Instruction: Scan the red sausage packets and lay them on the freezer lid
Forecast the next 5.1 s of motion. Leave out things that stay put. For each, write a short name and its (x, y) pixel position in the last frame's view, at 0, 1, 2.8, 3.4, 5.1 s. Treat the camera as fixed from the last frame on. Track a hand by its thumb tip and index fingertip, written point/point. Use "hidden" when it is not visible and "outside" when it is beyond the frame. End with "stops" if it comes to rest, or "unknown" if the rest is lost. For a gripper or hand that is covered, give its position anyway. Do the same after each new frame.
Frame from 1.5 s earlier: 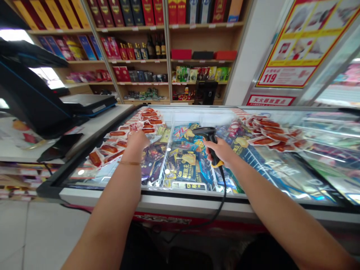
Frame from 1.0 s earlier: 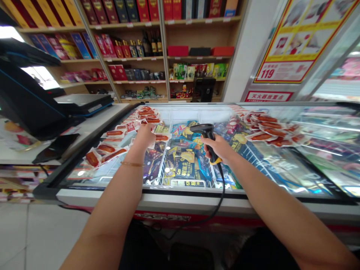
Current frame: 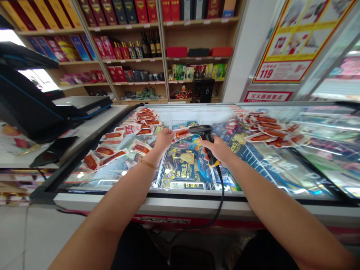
black and yellow barcode scanner: (206, 137) (201, 140) (300, 140) (209, 131) (199, 145)
red sausage packet: (182, 133) (183, 127) (271, 152) stops
red sausage packet: (141, 149) (141, 149) (141, 149) (145, 150) (179, 133)
right hand: (199, 141)/(202, 141) (194, 147)/(198, 146) (284, 139)/(291, 144) (203, 132)/(208, 135) (192, 153)/(195, 152)

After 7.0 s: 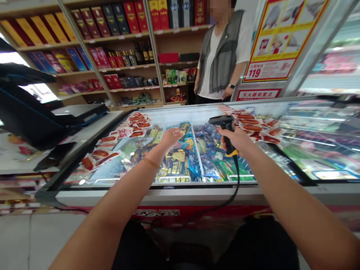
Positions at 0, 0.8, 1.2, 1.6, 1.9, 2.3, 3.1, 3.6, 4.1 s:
black and yellow barcode scanner: (226, 130) (195, 135) (196, 133) (198, 131) (196, 132) (196, 133) (195, 135) (194, 136) (191, 136)
red sausage packet: (107, 159) (143, 145) (157, 132) (181, 135) (179, 140) (176, 138) (173, 134) (172, 132) (172, 126)
left hand: (182, 134)/(182, 132) (147, 149)/(140, 142) (159, 133)/(157, 132) (183, 135)/(180, 134) (173, 137)/(174, 138) (170, 135)/(171, 134) (175, 141)/(174, 132) (172, 139)/(174, 132) (168, 135)/(170, 124)
right hand: (218, 131)/(223, 134) (189, 137)/(192, 138) (189, 135)/(193, 137) (191, 133)/(195, 135) (189, 134)/(193, 136) (188, 136)/(193, 138) (188, 138)/(191, 139) (188, 139)/(191, 141) (186, 141)/(188, 142)

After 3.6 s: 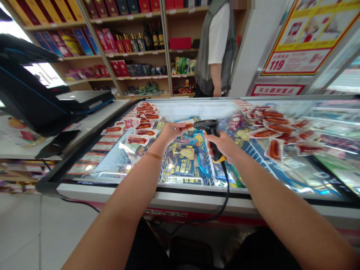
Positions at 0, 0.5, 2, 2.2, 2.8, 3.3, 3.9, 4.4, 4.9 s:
black and yellow barcode scanner: (211, 133) (209, 133) (276, 124) (354, 130) (296, 132) (213, 128) (215, 134) (214, 135) (211, 137)
red sausage packet: (185, 126) (185, 119) (223, 121) (270, 121) (282, 130) (292, 138) stops
red sausage packet: (137, 140) (137, 140) (137, 140) (137, 140) (137, 140) (146, 133) (162, 133) (184, 128) (185, 125)
left hand: (182, 134)/(185, 126) (179, 129)/(181, 117) (215, 130)/(218, 118) (258, 129)/(262, 116) (237, 128)/(232, 119) (149, 136)/(145, 134) (162, 139)/(159, 136) (181, 134)/(184, 126) (181, 132)/(182, 121)
right hand: (204, 136)/(207, 138) (202, 138)/(205, 139) (261, 127)/(267, 130) (325, 131)/(333, 136) (278, 133)/(287, 138) (205, 129)/(211, 132) (207, 137)/(211, 139) (206, 139)/(210, 141) (204, 142)/(208, 142)

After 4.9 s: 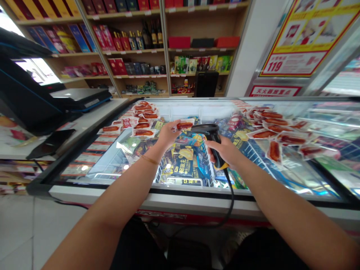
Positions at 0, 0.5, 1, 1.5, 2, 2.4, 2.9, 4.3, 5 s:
black and yellow barcode scanner: (211, 138) (208, 138) (208, 138) (239, 126) (345, 132) (293, 124) (213, 124) (201, 137) (196, 141)
red sausage packet: (184, 125) (184, 122) (183, 122) (203, 119) (289, 115) hidden hidden hidden hidden
red sausage packet: (144, 133) (144, 133) (144, 133) (144, 133) (144, 133) (144, 133) (146, 133) (171, 126) (169, 125)
left hand: (180, 132)/(181, 121) (178, 130)/(180, 118) (177, 130)/(179, 119) (194, 128)/(196, 116) (271, 123)/(279, 110) (231, 116)/(230, 106) (151, 134)/(149, 129) (163, 126)/(163, 128) (160, 125)/(161, 126)
right hand: (204, 143)/(208, 143) (201, 145)/(204, 145) (201, 145)/(205, 146) (230, 130)/(235, 133) (322, 131)/(329, 134) (277, 124)/(283, 127) (205, 125)/(210, 128) (194, 143)/(197, 142) (190, 150)/(191, 148)

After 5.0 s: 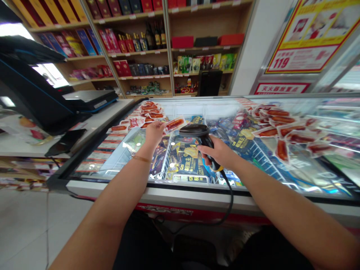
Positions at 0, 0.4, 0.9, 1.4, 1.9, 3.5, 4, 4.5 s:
black and yellow barcode scanner: (202, 139) (202, 139) (202, 139) (247, 124) (359, 127) (229, 129) stops
red sausage packet: (174, 124) (175, 124) (174, 125) (205, 123) (286, 114) hidden hidden hidden
red sausage packet: hidden hidden hidden hidden hidden (142, 114) (193, 135) (195, 135)
left hand: (166, 124)/(167, 125) (166, 124)/(167, 125) (166, 125)/(167, 126) (196, 121)/(196, 123) (272, 109)/(269, 109) (141, 115)/(141, 109) (188, 130)/(186, 130) (191, 138)/(187, 130)
right hand: (197, 148)/(197, 145) (196, 149)/(198, 146) (197, 149)/(198, 146) (238, 129)/(243, 130) (335, 127)/(343, 131) (220, 131)/(224, 134) stops

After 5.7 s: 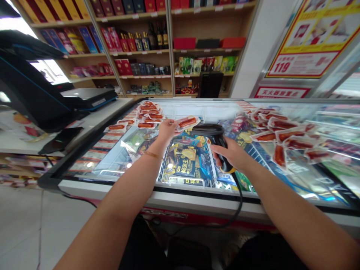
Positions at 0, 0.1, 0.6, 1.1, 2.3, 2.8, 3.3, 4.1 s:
black and yellow barcode scanner: (215, 140) (215, 140) (219, 135) (314, 120) (222, 125) (221, 134) stops
red sausage packet: (187, 123) (187, 123) (188, 124) (241, 109) hidden hidden hidden hidden
red sausage packet: (116, 127) (116, 127) (116, 127) (116, 127) (116, 127) (127, 122) (137, 134) (152, 131)
left hand: (178, 123)/(177, 124) (177, 123)/(177, 124) (181, 124)/(179, 125) (231, 108)/(229, 108) (148, 123)/(142, 116) (136, 122)/(129, 119) (142, 137)/(137, 137) (155, 135)/(146, 127)
right hand: (208, 147)/(211, 145) (208, 147)/(211, 145) (211, 141)/(214, 140) (296, 121)/(300, 124) (214, 125)/(218, 128) (212, 134)/(218, 138) (214, 135)/(218, 137) (214, 136)/(218, 139)

